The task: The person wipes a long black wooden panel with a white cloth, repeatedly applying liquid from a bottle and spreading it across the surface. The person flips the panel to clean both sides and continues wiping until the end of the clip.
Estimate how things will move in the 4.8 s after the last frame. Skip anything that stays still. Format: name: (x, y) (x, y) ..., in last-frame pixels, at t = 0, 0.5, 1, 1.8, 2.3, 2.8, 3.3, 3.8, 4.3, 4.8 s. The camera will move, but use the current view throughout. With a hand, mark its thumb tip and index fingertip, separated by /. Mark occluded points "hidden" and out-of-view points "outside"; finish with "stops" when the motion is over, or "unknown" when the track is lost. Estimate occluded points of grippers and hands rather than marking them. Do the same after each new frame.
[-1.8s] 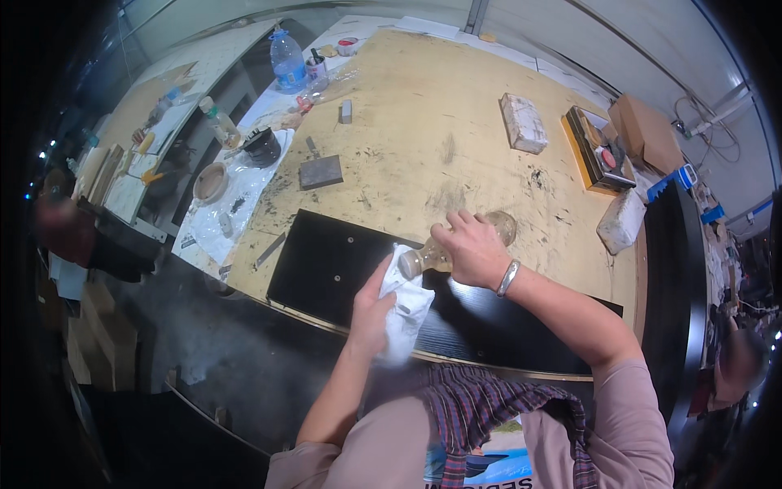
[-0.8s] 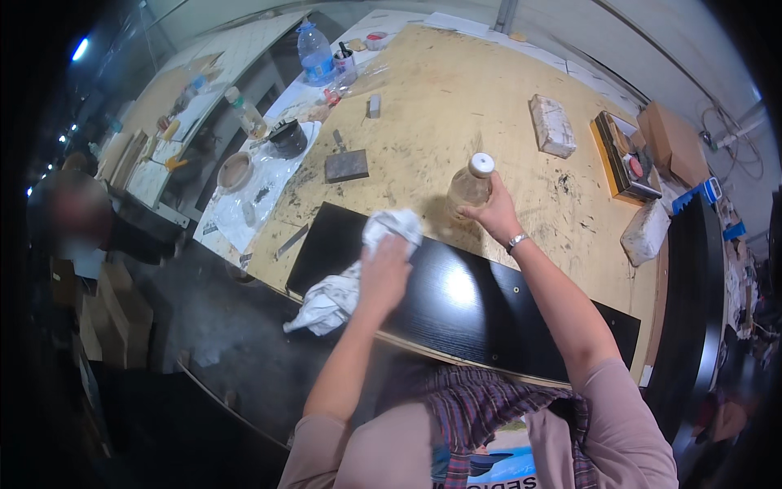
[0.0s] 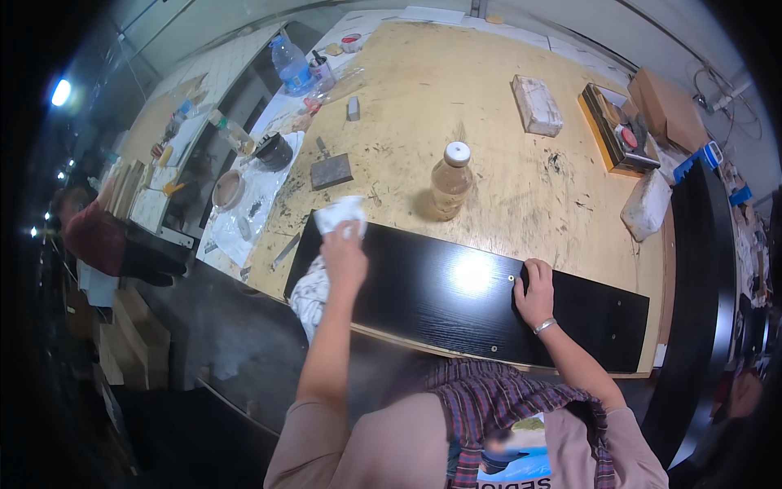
white cloth: (323, 262) (335, 267) (323, 260) (325, 252) (324, 252) (324, 251) (329, 266) (320, 262) (413, 319) (391, 314)
white-capped bottle of yellowish liquid: (450, 182) (450, 182) (450, 182) (450, 182) (450, 182) (450, 182) (450, 182) (450, 182) (450, 182) (430, 234)
left hand: (357, 244)/(357, 225) (374, 248)/(379, 229) (359, 232)/(353, 222) (358, 226)/(345, 218) (357, 224)/(344, 217) (355, 223)/(342, 217) (368, 239)/(367, 230) (348, 232)/(347, 227) (399, 285)/(410, 274) (363, 275)/(373, 262)
right hand: (521, 279)/(527, 263) (519, 281)/(526, 265) (519, 281)/(525, 263) (518, 281)/(524, 263) (517, 281)/(523, 266) (517, 281)/(523, 267) (517, 281)/(523, 265) (516, 282)/(522, 268) (465, 238)/(487, 193) (436, 241)/(427, 219)

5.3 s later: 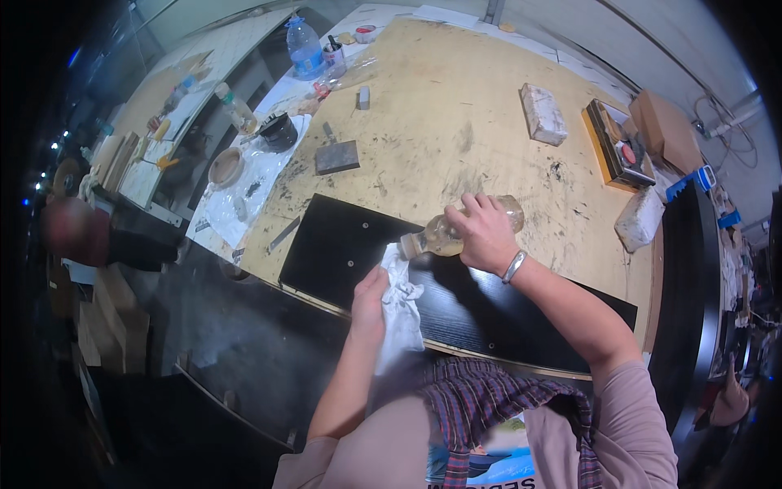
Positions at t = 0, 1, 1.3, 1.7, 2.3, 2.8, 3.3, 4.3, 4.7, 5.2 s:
white cloth: (400, 308) (361, 330) (353, 330) (409, 321) (380, 284) (335, 276) (433, 303) (599, 346) (595, 322) (595, 353)
white-capped bottle of yellowish liquid: (464, 229) (481, 191) stops
left hand: (384, 269)/(394, 256) (353, 328)/(361, 312) (336, 317)/(344, 300) (396, 268)/(397, 271) (399, 240)/(408, 222) (350, 254)/(342, 231) (478, 288)/(483, 260) (631, 320)/(637, 309) (611, 318)/(624, 314) (601, 361)/(613, 359)
right hand: (465, 236)/(453, 217) (505, 263)/(510, 248) (502, 271)/(506, 255) (501, 273)/(506, 256) (495, 273)/(502, 258) (496, 273)/(504, 261) (551, 295)/(563, 285) (623, 375)/(624, 372) (606, 367)/(610, 369) (605, 367)/(609, 367)

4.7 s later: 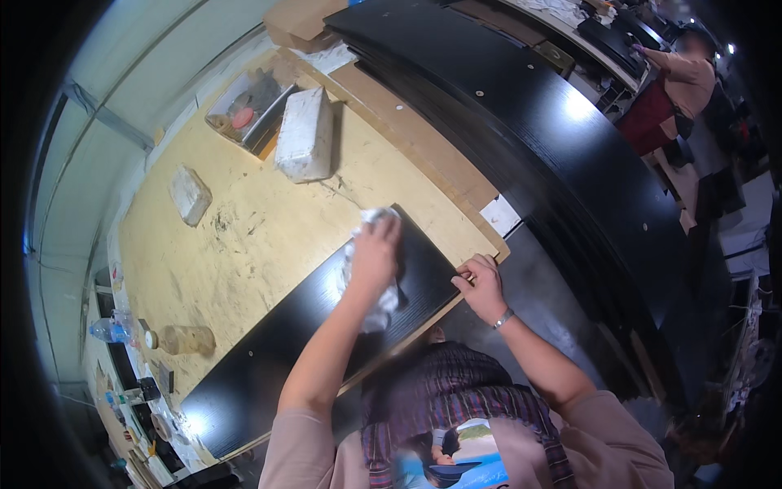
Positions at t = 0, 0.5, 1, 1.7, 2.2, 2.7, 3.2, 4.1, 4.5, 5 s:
white cloth: (370, 275) (402, 302) (408, 308) (331, 341) (331, 340) (332, 339) (331, 340) (332, 339) (381, 321) (408, 294)
left hand: (387, 246)/(400, 221) (424, 295)/(439, 273) (420, 294)/(441, 272) (330, 313)/(340, 291) (331, 313)/(340, 291) (331, 312)/(340, 290) (331, 313)/(339, 289) (330, 312)/(339, 289) (400, 303)/(410, 281) (427, 288)/(441, 263)
right hand: (454, 279)/(461, 274) (453, 280)/(458, 275) (452, 278)/(458, 275) (445, 259)/(449, 254) (447, 258)/(449, 253) (447, 260)/(450, 254) (442, 277)/(450, 256) (446, 261)/(447, 254) (449, 283)/(453, 263) (447, 285)/(454, 270)

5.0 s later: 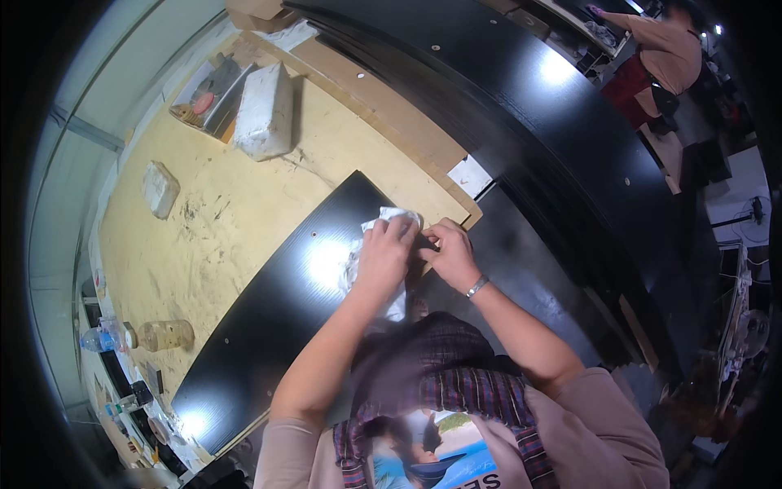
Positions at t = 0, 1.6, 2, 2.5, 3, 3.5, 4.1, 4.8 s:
white cloth: (379, 263) (243, 429) (257, 418) (275, 391) (250, 408) (254, 400) (253, 401) (217, 426)
left hand: (399, 256)/(412, 229) (254, 396)/(241, 380) (282, 409)/(270, 394) (294, 407)/(292, 392) (268, 403)/(250, 396) (273, 398)/(252, 386) (265, 404)/(251, 388) (194, 426)/(191, 410)
right hand: (421, 252)/(427, 236) (457, 221)/(452, 215) (469, 212)/(464, 208) (469, 211)/(465, 212) (465, 214)/(462, 211) (463, 216)/(459, 214) (460, 215)/(457, 213) (192, 326)/(178, 288)

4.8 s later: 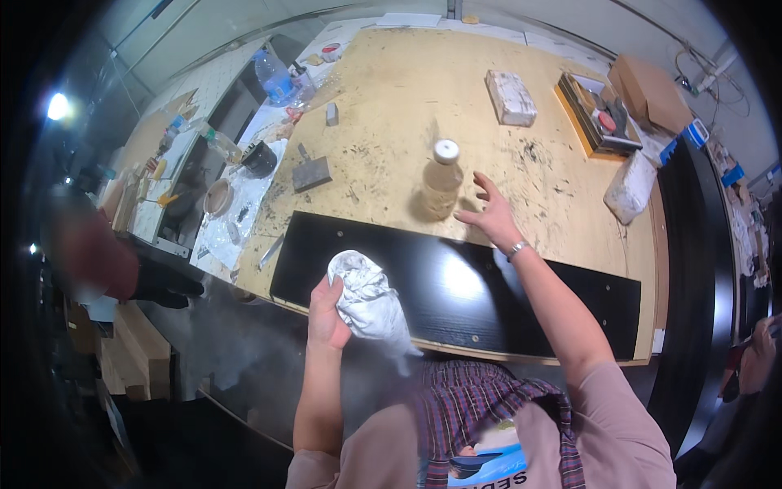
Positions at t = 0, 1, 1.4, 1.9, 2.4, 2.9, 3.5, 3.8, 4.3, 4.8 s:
white cloth: (370, 303) (365, 295) (363, 292) (404, 337) (453, 348) (413, 342) (463, 326) (383, 277) (382, 287) (376, 275)
white-capped bottle of yellowish liquid: (441, 180) (431, 208) (440, 178) (457, 179) stops
right hand: (458, 215)/(476, 177) (432, 222)/(413, 202) (433, 200)/(443, 163) (506, 227)/(514, 208) (546, 268)/(552, 259) (544, 267)/(550, 258) (552, 261)/(556, 253) (556, 266)/(558, 256) (550, 274)/(556, 263) (551, 274)/(557, 264)

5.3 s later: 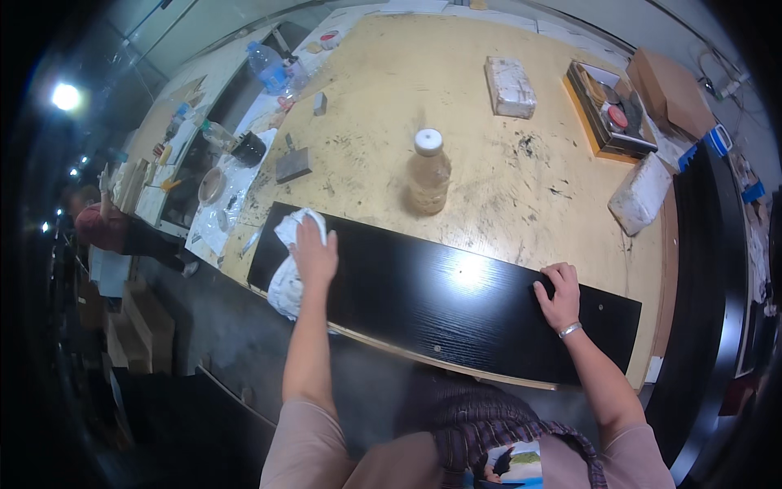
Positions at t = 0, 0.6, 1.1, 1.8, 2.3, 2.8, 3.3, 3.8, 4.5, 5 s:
white cloth: (295, 263) (262, 265) (468, 339) (512, 323) (571, 432) (601, 353) (596, 355) (594, 348) (388, 317) (402, 364)
left hand: (343, 238)/(318, 219) (287, 234)/(266, 223) (476, 361)/(488, 334) (545, 302)/(545, 271) (586, 434)/(598, 432) (615, 363)/(631, 340) (616, 351)/(633, 326) (617, 350)/(631, 318) (339, 281)/(340, 256) (359, 358)/(363, 338)
right hand: (537, 285)/(545, 273) (545, 287)/(551, 274) (542, 284)/(550, 273) (632, 321)/(631, 316) (646, 395)/(643, 391) (611, 375)/(618, 369) (605, 376)/(613, 372) (605, 375)/(613, 372) (599, 377)/(611, 364) (504, 377)/(510, 346)

